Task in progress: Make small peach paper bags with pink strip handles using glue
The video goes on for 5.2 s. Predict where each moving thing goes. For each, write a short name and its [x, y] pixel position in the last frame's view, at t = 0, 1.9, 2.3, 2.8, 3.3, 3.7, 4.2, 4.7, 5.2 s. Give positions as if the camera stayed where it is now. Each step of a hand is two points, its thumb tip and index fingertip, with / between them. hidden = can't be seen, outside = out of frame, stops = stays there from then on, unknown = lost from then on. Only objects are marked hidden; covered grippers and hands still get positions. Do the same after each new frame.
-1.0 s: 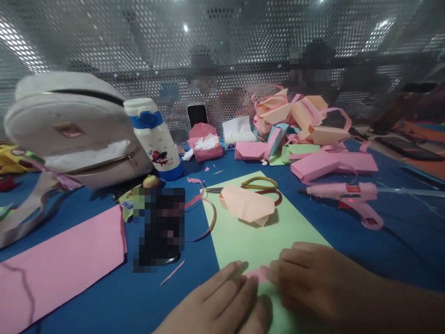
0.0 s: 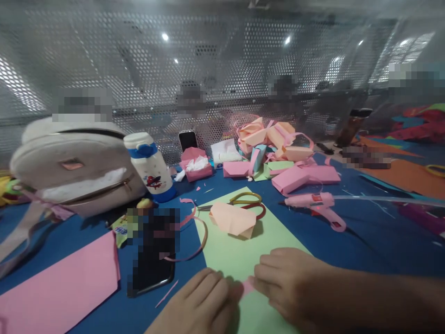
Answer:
pink hot glue gun: [315, 202] [315, 202] [316, 204] [322, 269] [294, 260] [286, 255] stops
folded pink paper strip: [245, 288] [252, 273] [250, 275] [251, 275] [248, 276] [249, 274] [249, 274] [247, 276] [246, 278]
left hand: [232, 309]/[238, 295] [244, 330]/[252, 286] [235, 321]/[252, 292] [236, 324]/[252, 292] [236, 325]/[252, 293] [237, 325]/[252, 293] [235, 322]/[251, 292] [233, 320]/[249, 291] [232, 317]/[249, 292]
right hand: [276, 307]/[272, 303] [346, 229]/[341, 218] [320, 221]/[313, 218] [326, 285]/[305, 269] [308, 280]/[290, 255] [301, 275]/[279, 249] stops

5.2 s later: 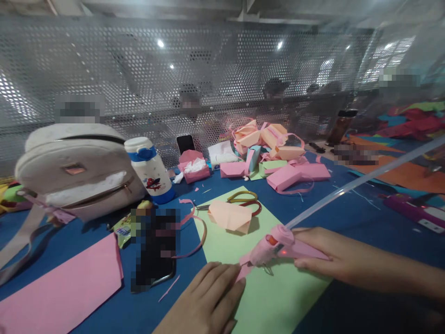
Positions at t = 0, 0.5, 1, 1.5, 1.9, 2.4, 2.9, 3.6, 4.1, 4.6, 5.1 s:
pink hot glue gun: [278, 244] [278, 245] [281, 246] [281, 246] [282, 248] [282, 246] [285, 247] [289, 245] [324, 247] [348, 194] [335, 200]
folded pink paper strip: [244, 269] [243, 271] [243, 271] [242, 272] [241, 272] [240, 267] [244, 263] [247, 258] [246, 261] [245, 256] [245, 256]
left hand: [232, 305]/[247, 281] [234, 303]/[248, 283] [234, 299]/[249, 283] [228, 287]/[234, 281] [243, 282]/[234, 273] [239, 273]/[236, 276] [235, 264]/[235, 276] [237, 261]/[235, 274] [241, 264]/[234, 274] [237, 261]/[233, 272] [237, 261]/[233, 271]
right hand: [292, 262]/[275, 242] [291, 262]/[276, 241] [294, 263]/[279, 237] [295, 265]/[276, 241] [294, 267]/[274, 242] [294, 267]/[277, 241] [297, 267]/[279, 241] [304, 265]/[284, 244] [356, 270]/[334, 275] [350, 208]/[340, 207] [338, 215]/[335, 213]

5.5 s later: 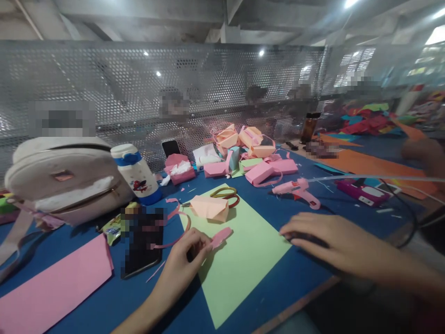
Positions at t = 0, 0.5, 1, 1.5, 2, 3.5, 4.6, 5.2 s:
folded pink paper strip: [220, 238] [214, 237] [218, 245] [217, 246] [220, 244] [219, 249] [219, 246] [213, 251]
left hand: [212, 242]/[211, 251] [207, 239]/[205, 252] [211, 245]/[208, 260] [212, 246]/[208, 262] [212, 248]/[212, 261] [212, 251]/[217, 258] [212, 251]/[218, 255] [207, 251]/[213, 255]
right hand: [292, 235]/[281, 235] [222, 237]/[222, 236] [220, 237]/[225, 243] [219, 241]/[224, 244] [217, 247]/[224, 245] [216, 259]/[221, 253] [217, 256]/[223, 251] [224, 257]/[218, 234]

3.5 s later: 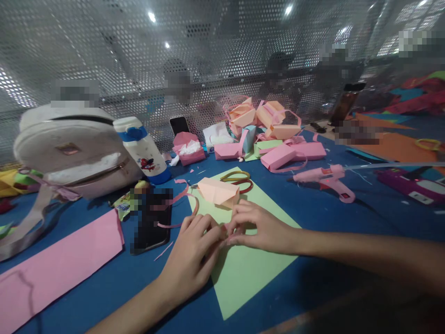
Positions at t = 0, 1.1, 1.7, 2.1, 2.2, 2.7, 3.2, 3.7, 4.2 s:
folded pink paper strip: [229, 237] [229, 234] [222, 239] [230, 235] [232, 234] [237, 245] [236, 241] [234, 245] [235, 247]
left hand: [221, 239]/[226, 246] [222, 239]/[227, 243] [215, 238]/[222, 243] [222, 237]/[223, 235] [223, 238]/[226, 235] [229, 249]/[241, 245] [225, 250]/[231, 257] [228, 275]/[230, 277] [236, 283]/[234, 266]
right hand: [226, 248]/[231, 241] [226, 244]/[233, 239] [235, 247]/[228, 221] [234, 230]/[238, 234] [234, 225]/[241, 231] [237, 231]/[234, 223] [246, 245]/[240, 247] [247, 243]/[241, 248] [248, 252]/[239, 251]

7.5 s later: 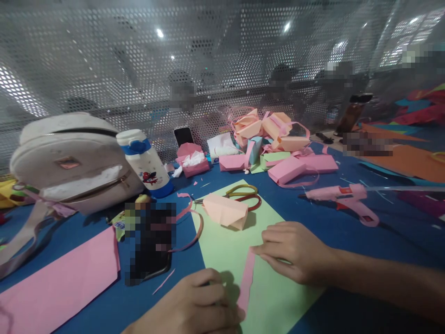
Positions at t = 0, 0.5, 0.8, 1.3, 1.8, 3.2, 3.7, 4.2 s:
folded pink paper strip: [247, 280] [249, 275] [248, 272] [248, 275] [247, 277] [253, 272] [251, 279] [250, 276]
left hand: outside [247, 332]/[258, 308] outside/[257, 299] outside/[261, 297] outside/[255, 312] [237, 287]/[239, 273] [235, 284]/[241, 289] [245, 285]/[238, 292]
right hand: [263, 253]/[254, 255] [264, 273]/[249, 267] [263, 278]/[249, 277] [261, 249]/[259, 255] [265, 282]/[253, 279] [255, 289]/[247, 269] [253, 285]/[252, 281] [257, 274]/[260, 281]

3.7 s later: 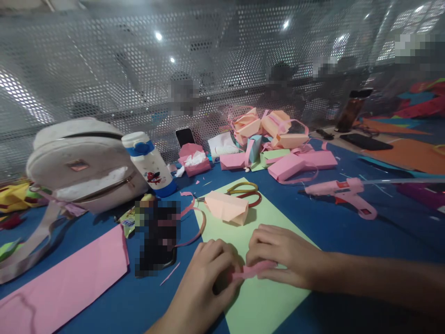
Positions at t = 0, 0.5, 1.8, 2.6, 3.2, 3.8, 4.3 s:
left hand: [236, 275]/[242, 279] [246, 275]/[239, 281] [243, 270]/[242, 272] [256, 305]/[266, 290] [262, 306]/[265, 287] [255, 307]/[264, 288] [249, 310]/[259, 305]
right hand: [253, 275]/[252, 272] [257, 265]/[260, 272] [251, 263]/[248, 257] [261, 265]/[257, 269] [259, 246]/[257, 245] [261, 248]/[263, 253] [259, 242]/[264, 249]

